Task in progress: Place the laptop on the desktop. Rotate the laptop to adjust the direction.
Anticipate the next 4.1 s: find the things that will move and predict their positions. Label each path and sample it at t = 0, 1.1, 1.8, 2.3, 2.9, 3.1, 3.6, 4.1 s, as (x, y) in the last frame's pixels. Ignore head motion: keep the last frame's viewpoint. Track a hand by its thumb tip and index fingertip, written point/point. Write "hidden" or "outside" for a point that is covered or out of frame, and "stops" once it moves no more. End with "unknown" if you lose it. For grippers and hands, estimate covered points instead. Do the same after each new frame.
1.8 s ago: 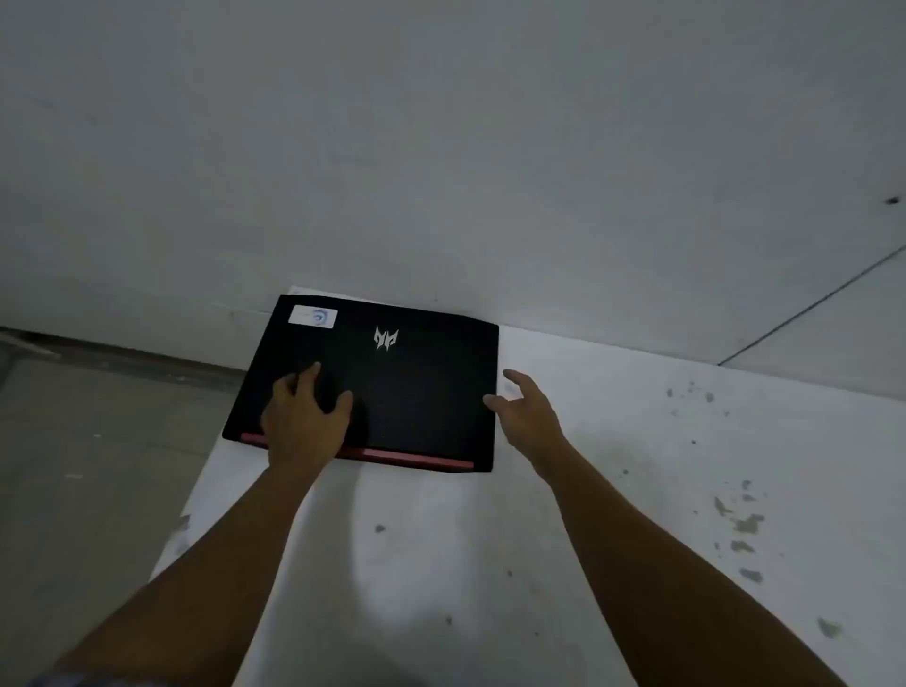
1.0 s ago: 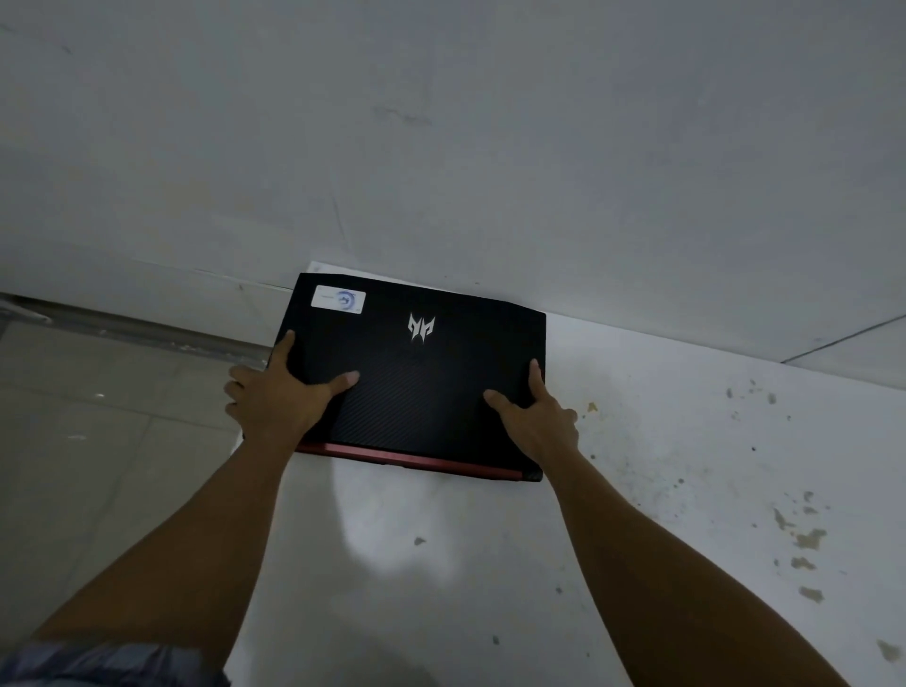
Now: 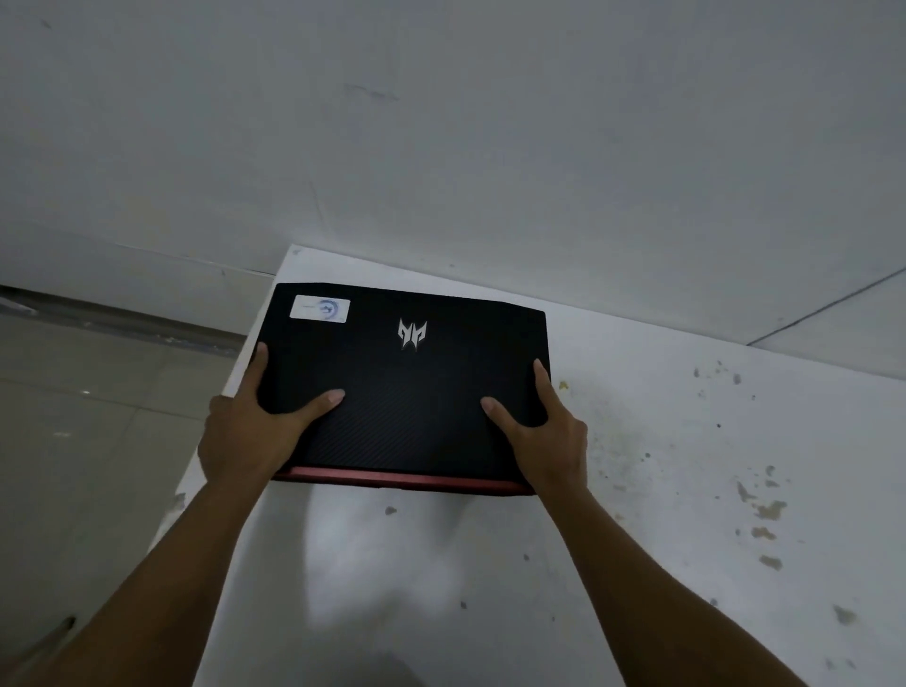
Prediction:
black laptop with red trim: (403, 385) (623, 614) outside outside outside outside outside outside
left hand: (341, 388)/(261, 343) (545, 608)/(448, 520) outside/(484, 624) outside/(499, 668) outside/(494, 635) outside/(491, 631) outside/(487, 629) outside/(492, 596)
right hand: (489, 398)/(543, 359) (719, 624)/(759, 567) outside/(789, 656) outside/(804, 679) outside/(776, 650) outside/(771, 644) outside/(767, 643) outside

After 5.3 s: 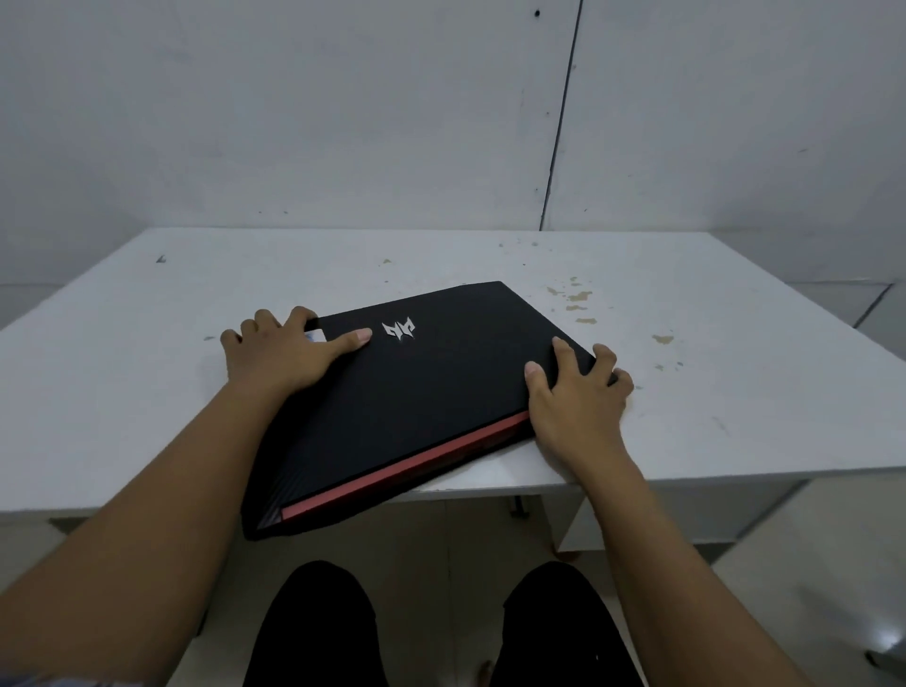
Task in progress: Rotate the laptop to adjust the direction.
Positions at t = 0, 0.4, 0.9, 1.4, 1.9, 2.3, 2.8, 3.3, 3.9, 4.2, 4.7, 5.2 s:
black laptop with red trim: (418, 388) (410, 388) (410, 384) (407, 381) (418, 384) (417, 386) (411, 381) (411, 381) (419, 378) (424, 373) (436, 379) (437, 380)
left hand: (365, 331)/(312, 322) (325, 337)/(306, 326) (317, 342)/(294, 329) (311, 359)/(275, 355) (382, 304)/(349, 318) (372, 305)/(341, 315) (345, 315)/(305, 327) (375, 302)/(349, 278) (412, 287)/(397, 269) (410, 287)/(388, 270) (391, 288)/(357, 278) (392, 288)/(360, 274)
right hand: (539, 362)/(562, 339) (501, 420)/(573, 375) (477, 362)/(512, 345) (471, 351)/(498, 324) (348, 538)/(440, 391) (353, 549)/(431, 396) (432, 544)/(438, 392) (424, 494)/(453, 398) (433, 562)/(457, 401) (474, 544)/(474, 392) (532, 509)/(521, 391) (496, 425)/(522, 398)

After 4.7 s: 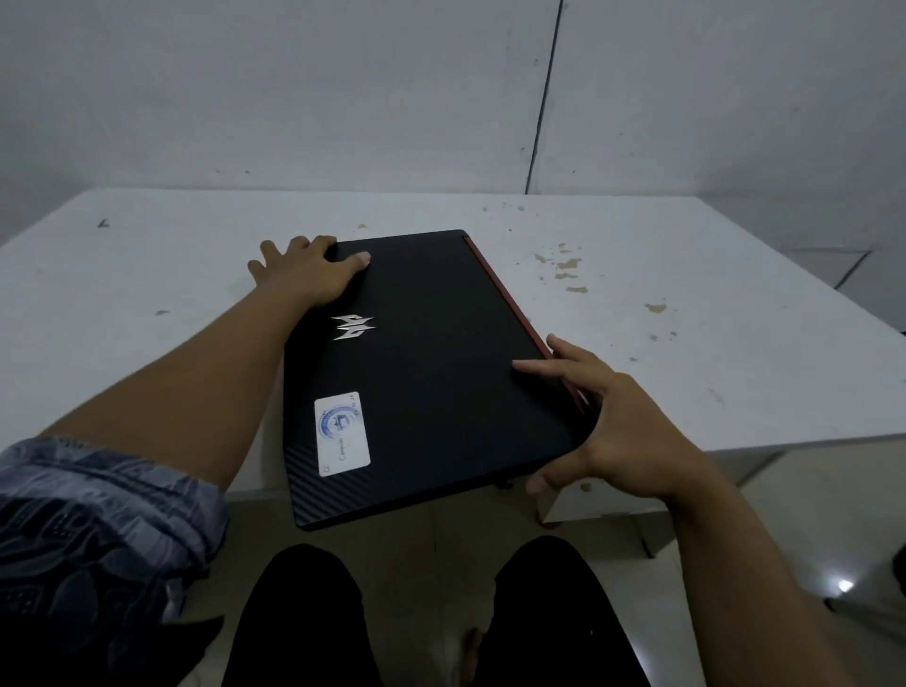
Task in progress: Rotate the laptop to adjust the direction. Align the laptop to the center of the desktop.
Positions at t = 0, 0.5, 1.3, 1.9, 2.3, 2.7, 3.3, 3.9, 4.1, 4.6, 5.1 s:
black laptop with red trim: (419, 354) (421, 355) (429, 335) (433, 338) (430, 327) (438, 331) (436, 331) (431, 333) (431, 332) (430, 333) (431, 348)
left hand: (367, 256)/(330, 245) (368, 255)/(333, 240) (334, 270)/(280, 268) (361, 267)/(334, 256) (342, 276)/(307, 268) (333, 302)/(284, 293) (320, 312)/(308, 277) (313, 339)/(280, 300) (323, 331)/(272, 295) (328, 319)/(285, 293) (313, 331)/(272, 304)
right hand: (527, 493)/(513, 366) (486, 404)/(514, 374) (551, 327)/(552, 308) (457, 409)/(522, 356) (505, 370)/(532, 331) (534, 359)/(540, 309) (528, 376)/(553, 333) (552, 349)/(577, 310) (560, 325)/(603, 299) (543, 315)/(577, 292) (561, 332)/(589, 307)

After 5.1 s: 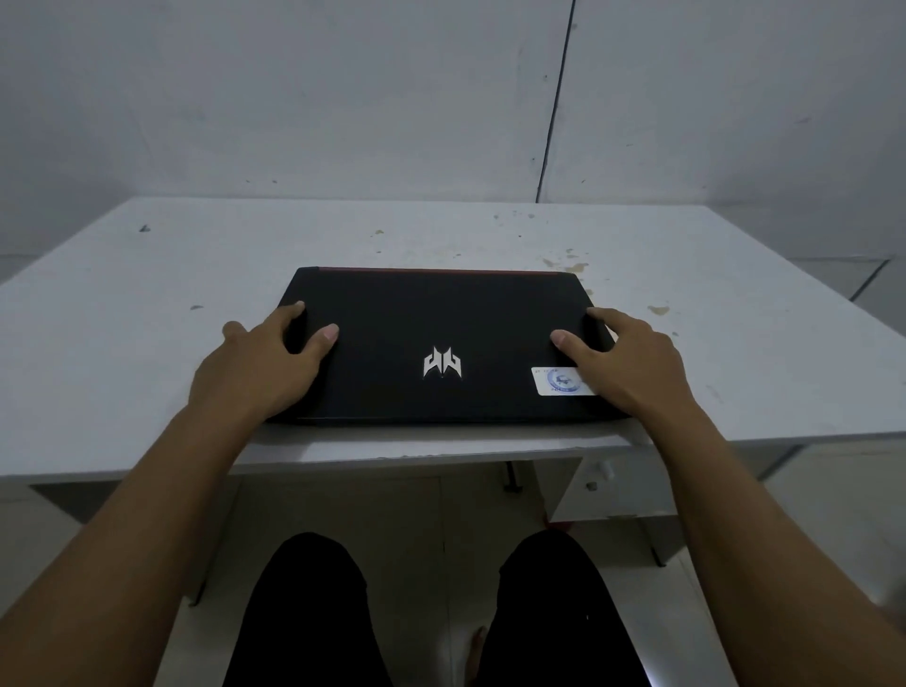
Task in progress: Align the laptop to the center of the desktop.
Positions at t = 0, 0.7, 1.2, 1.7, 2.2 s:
black laptop with red trim: (440, 341) (428, 359) stops
left hand: (332, 323)/(296, 300) (318, 343)/(279, 317) (323, 405)/(290, 345) (313, 476)/(292, 384) (312, 475)/(287, 390)
right hand: (562, 328)/(591, 306) (553, 342)/(583, 319) (553, 382)/(578, 338) (538, 461)/(560, 358) (538, 465)/(557, 358)

